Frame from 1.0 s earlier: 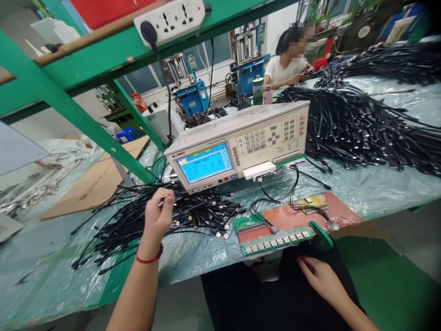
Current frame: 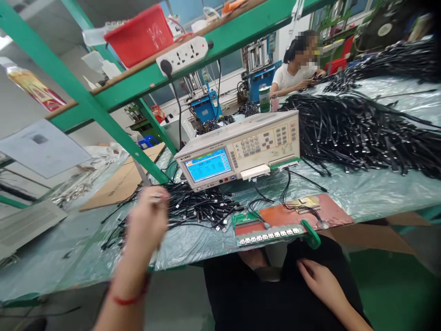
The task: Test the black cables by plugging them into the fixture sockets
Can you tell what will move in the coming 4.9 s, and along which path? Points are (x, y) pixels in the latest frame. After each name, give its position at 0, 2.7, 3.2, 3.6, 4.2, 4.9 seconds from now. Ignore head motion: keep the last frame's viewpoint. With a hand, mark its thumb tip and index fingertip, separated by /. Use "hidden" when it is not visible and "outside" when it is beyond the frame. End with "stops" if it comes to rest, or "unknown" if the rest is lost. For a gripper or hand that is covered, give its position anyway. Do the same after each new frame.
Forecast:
bunch of black cables: hidden (189, 227) (189, 221) (190, 224) (192, 228) (201, 215)

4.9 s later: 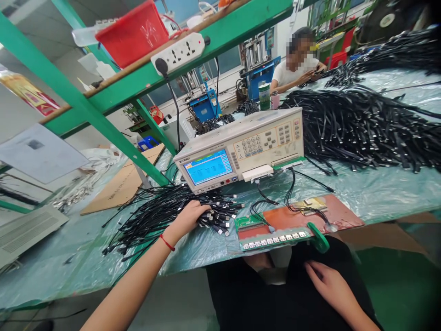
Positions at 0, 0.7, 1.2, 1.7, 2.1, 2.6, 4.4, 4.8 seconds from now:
bunch of black cables: (203, 218) (200, 217) (201, 223) (203, 226) (202, 225) (202, 231) (181, 301) (254, 277)
left hand: (199, 214)/(211, 209) (198, 215)/(205, 211) (198, 225)/(209, 213) (197, 223)/(210, 219) (198, 222)/(208, 219) (197, 228)/(212, 221) (229, 294)/(233, 290) (272, 272)/(277, 273)
right hand: (305, 263)/(304, 270) (305, 264)/(303, 270) (305, 263)/(303, 270) (306, 263)/(304, 270) (306, 262)/(305, 272) (305, 263)/(303, 270) (276, 288)/(262, 282) (293, 267)/(282, 272)

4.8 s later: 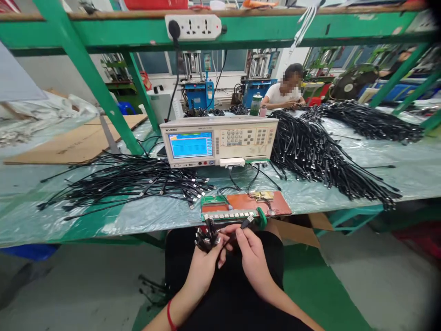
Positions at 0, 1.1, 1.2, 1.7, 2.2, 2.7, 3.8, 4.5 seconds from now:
bunch of black cables: (207, 239) (223, 233) (223, 233) (223, 234) (221, 235) (228, 239) (219, 234) (223, 235)
black USB cable: (243, 225) (254, 223) (254, 222) (254, 220) (255, 222) (256, 235) stops
left hand: (222, 235)/(225, 239) (237, 232)/(240, 245) (236, 231)/(239, 244) (237, 233)/(243, 252) (234, 233)/(236, 239) (240, 237)/(241, 245) (230, 234)/(233, 251) (235, 236)/(232, 239)
right hand: (239, 229)/(229, 234) (253, 227)/(254, 250) (254, 227)/(255, 250) (250, 224)/(248, 241) (248, 225)/(248, 241) (246, 222)/(248, 238) (242, 222)/(245, 240) (236, 236)/(227, 239)

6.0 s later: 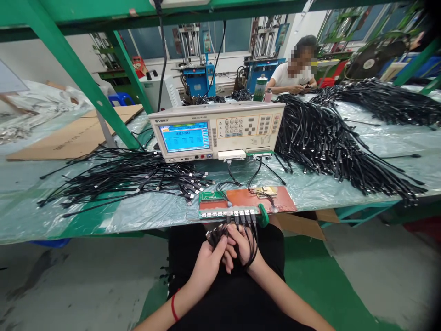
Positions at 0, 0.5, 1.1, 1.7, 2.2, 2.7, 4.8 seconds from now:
bunch of black cables: (216, 235) (206, 235) (206, 234) (188, 237) (202, 234) (207, 234) (195, 233)
left hand: (226, 235)/(232, 244) (216, 234)/(218, 245) (218, 232)/(223, 242) (200, 230)/(206, 241) (210, 234)/(211, 246) (217, 232)/(218, 238) (197, 233)/(206, 239)
right hand: (229, 225)/(231, 240) (231, 227)/(230, 239) (239, 226)/(224, 230) (227, 225)/(219, 229) (224, 224)/(221, 245) (225, 222)/(222, 241) (217, 225)/(209, 235)

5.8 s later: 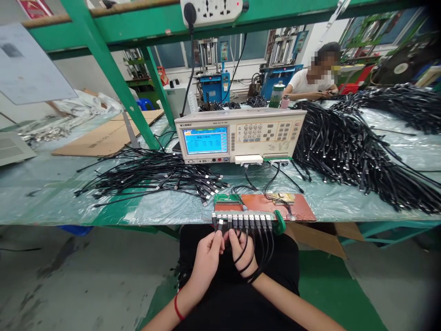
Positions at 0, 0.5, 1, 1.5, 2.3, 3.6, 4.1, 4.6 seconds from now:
bunch of black cables: (218, 230) (219, 234) (216, 230) (216, 230) (217, 230) (237, 236) (245, 239) (238, 236)
left hand: (221, 231)/(221, 251) (217, 232)/(225, 249) (219, 233)/(220, 250) (224, 232)/(223, 244) (225, 231)/(224, 244) (222, 225)/(229, 245) (213, 282)/(214, 269) (162, 282)/(171, 277)
right hand: (230, 229)/(225, 243) (231, 225)/(223, 235) (220, 230)/(217, 236) (225, 228)/(224, 247) (224, 228)/(226, 249) (234, 235)/(226, 241) (273, 285)/(263, 286) (169, 311)/(162, 267)

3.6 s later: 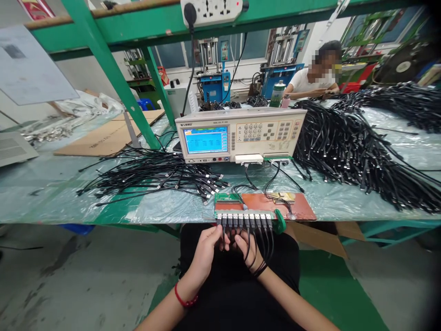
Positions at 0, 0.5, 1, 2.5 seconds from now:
bunch of black cables: (238, 234) (246, 238) (238, 235) (208, 213)
left hand: (222, 224)/(230, 244) (214, 280)/(214, 267) (163, 281)/(172, 275) (219, 222)/(224, 231)
right hand: (234, 234)/(227, 240) (273, 283)/(263, 284) (170, 308)/(163, 265) (289, 224)/(281, 236)

